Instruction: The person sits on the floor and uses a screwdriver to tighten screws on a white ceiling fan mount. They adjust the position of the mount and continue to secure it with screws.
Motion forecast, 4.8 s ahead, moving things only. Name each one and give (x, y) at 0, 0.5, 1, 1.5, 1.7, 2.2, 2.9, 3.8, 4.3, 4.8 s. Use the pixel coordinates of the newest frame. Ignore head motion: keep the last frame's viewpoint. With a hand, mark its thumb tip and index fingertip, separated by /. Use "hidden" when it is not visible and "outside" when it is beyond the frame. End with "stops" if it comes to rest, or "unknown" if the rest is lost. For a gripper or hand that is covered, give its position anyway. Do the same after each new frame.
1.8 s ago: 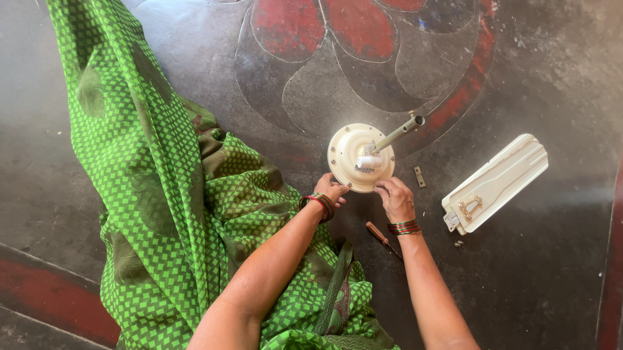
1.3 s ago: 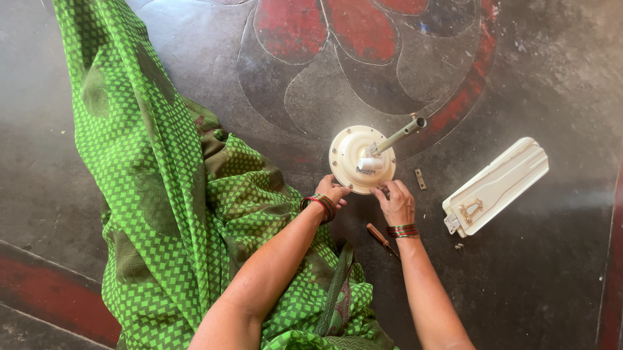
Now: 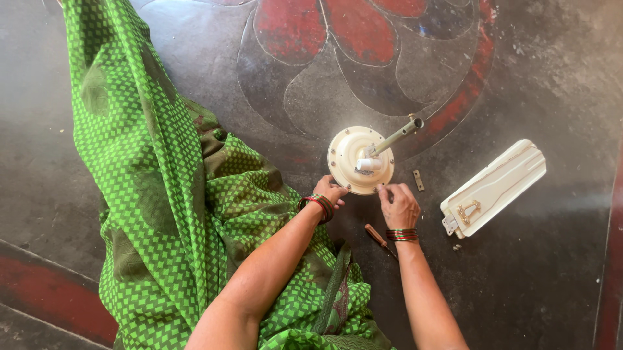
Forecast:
right hand: (380, 188)/(386, 192) (383, 191)/(381, 185) (380, 184)/(387, 194) (392, 193)/(385, 191) (377, 192)/(377, 188) (377, 194)/(379, 188) (449, 239)/(450, 238) (401, 203)/(400, 197) (390, 187)/(393, 176) (390, 185)/(389, 175)

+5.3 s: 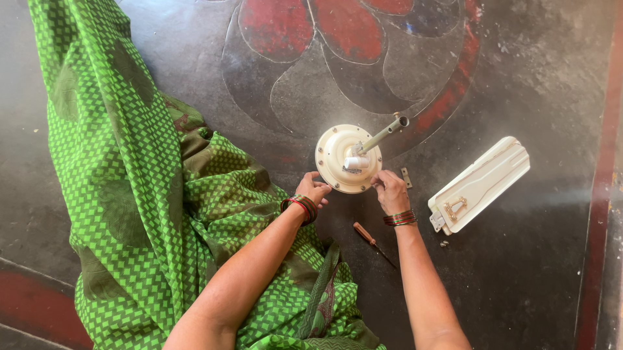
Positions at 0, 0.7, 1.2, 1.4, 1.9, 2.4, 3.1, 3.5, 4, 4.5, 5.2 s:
right hand: (376, 184)/(376, 180) (371, 183)/(373, 177) (367, 184)/(373, 176) (372, 186)/(376, 174) (369, 184)/(375, 183) (371, 185)/(375, 180) (370, 185)/(379, 180) (371, 183)/(378, 182) (372, 183)/(380, 184) (390, 192)/(382, 184) (371, 186)/(377, 180)

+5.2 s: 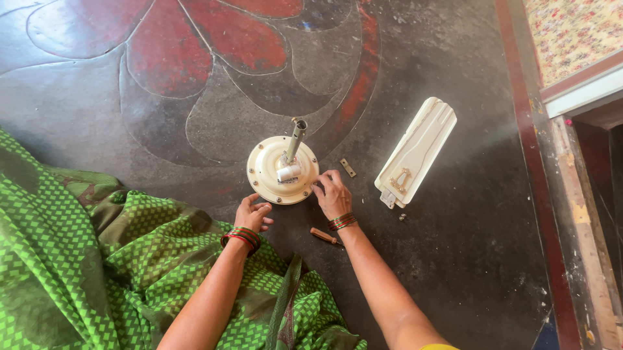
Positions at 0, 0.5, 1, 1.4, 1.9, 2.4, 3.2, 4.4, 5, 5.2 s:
screwdriver with orange-brown handle: (328, 238) (328, 238) (328, 238) (322, 221) (334, 241) (355, 240) (341, 237) (344, 237) (352, 239) (351, 240)
left hand: (269, 206)/(256, 196) (267, 207)/(253, 195) (270, 211)/(256, 193) (272, 210)/(256, 191) (279, 186)/(260, 165) (279, 124)/(250, 93) (270, 168)/(281, 134) (303, 253)/(308, 238) (264, 282)/(267, 277) (269, 267)/(271, 263)
right hand: (313, 186)/(317, 179) (315, 188)/(318, 183) (316, 246)/(316, 226) (322, 221)/(322, 209) (335, 242)/(334, 230) (347, 245)/(358, 231) (343, 244)/(348, 234) (346, 245)/(352, 238) (352, 246)/(361, 238) (353, 249)/(360, 242)

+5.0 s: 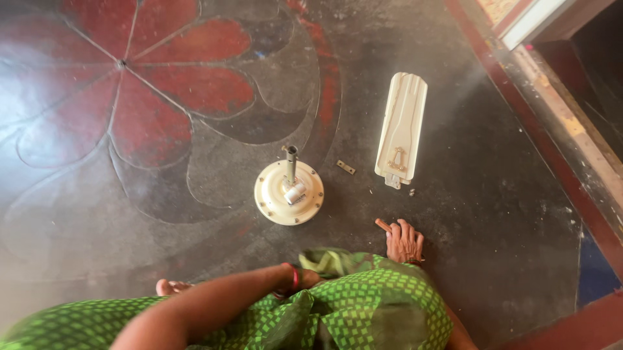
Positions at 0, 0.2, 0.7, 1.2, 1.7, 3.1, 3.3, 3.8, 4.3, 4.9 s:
white ceiling fan motor with downrod: (289, 192) (289, 192) (289, 192) (289, 192) (289, 192) (289, 192) (289, 192) (289, 172) (278, 169) (267, 171)
screwdriver with orange-brown handle: (385, 227) (384, 227) (405, 227) (428, 227) (459, 208) (351, 164) (358, 167) (352, 171) (352, 173) (333, 177)
left hand: (322, 295)/(323, 291) (321, 280)/(322, 276) (262, 271)/(257, 272) (255, 258)/(253, 257) (205, 206)/(209, 207) (274, 251)/(272, 248) (283, 218)/(283, 219) (279, 191)/(281, 193) (258, 181)/(261, 185) (246, 179)/(249, 187)
right hand: (388, 234)/(393, 224) (389, 236)/(393, 228) (392, 240)/(398, 234) (427, 235)/(434, 231) (454, 216)/(459, 212) (350, 163)/(361, 157) (360, 163)/(368, 163) (355, 165)/(363, 163) (356, 167)/(364, 165) (336, 171)/(343, 168)

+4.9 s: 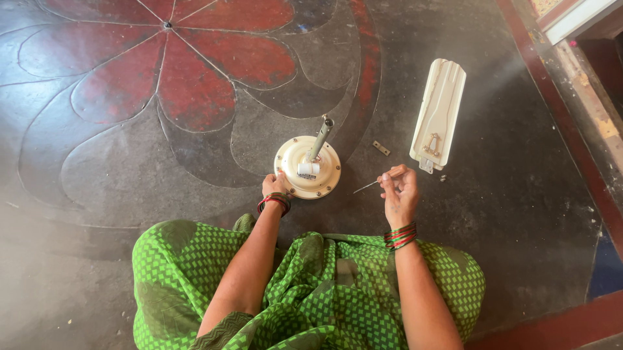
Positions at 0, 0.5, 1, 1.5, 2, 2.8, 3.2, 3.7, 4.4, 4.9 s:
white ceiling fan motor with downrod: (308, 166) (310, 165) (320, 168) stops
screwdriver with orange-brown handle: (381, 180) (379, 177) (367, 174) (357, 177) (354, 178) (351, 179) (352, 179) (351, 177) (352, 179) (349, 182)
left hand: (281, 171)/(283, 179) (283, 170)/(269, 159) (310, 194)/(287, 188) (319, 195)/(320, 196) stops
right hand: (385, 174)/(392, 170) (382, 176)/(391, 167) (374, 172)/(388, 153) (364, 177)/(370, 160) (360, 178)/(365, 163) (356, 181)/(361, 165) (351, 180)/(362, 164) (365, 173)/(360, 157) (353, 179)/(358, 165) (351, 181)/(359, 174)

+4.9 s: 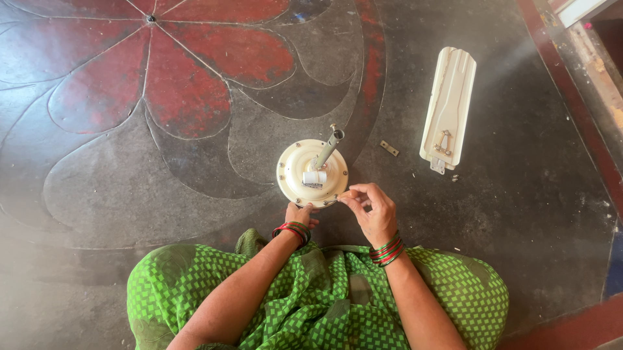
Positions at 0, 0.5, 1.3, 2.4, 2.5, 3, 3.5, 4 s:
screwdriver with orange-brown handle: (342, 197) (344, 197) (345, 195) (345, 200) (346, 199) (346, 202) (349, 203) (368, 195)
left hand: (310, 203)/(309, 203) (311, 204)/(311, 204) (311, 203)/(311, 204) (312, 204)/(312, 205) (312, 204)/(313, 204) (312, 205)/(312, 205) (311, 205)/(307, 205) (302, 199)/(294, 197)
right hand: (344, 196)/(353, 188) (344, 196)/(347, 184) (343, 198)/(345, 186) (351, 202)/(348, 191) (346, 199)/(353, 193) (353, 203)/(355, 194) (345, 197)/(357, 203) (376, 197)/(378, 192)

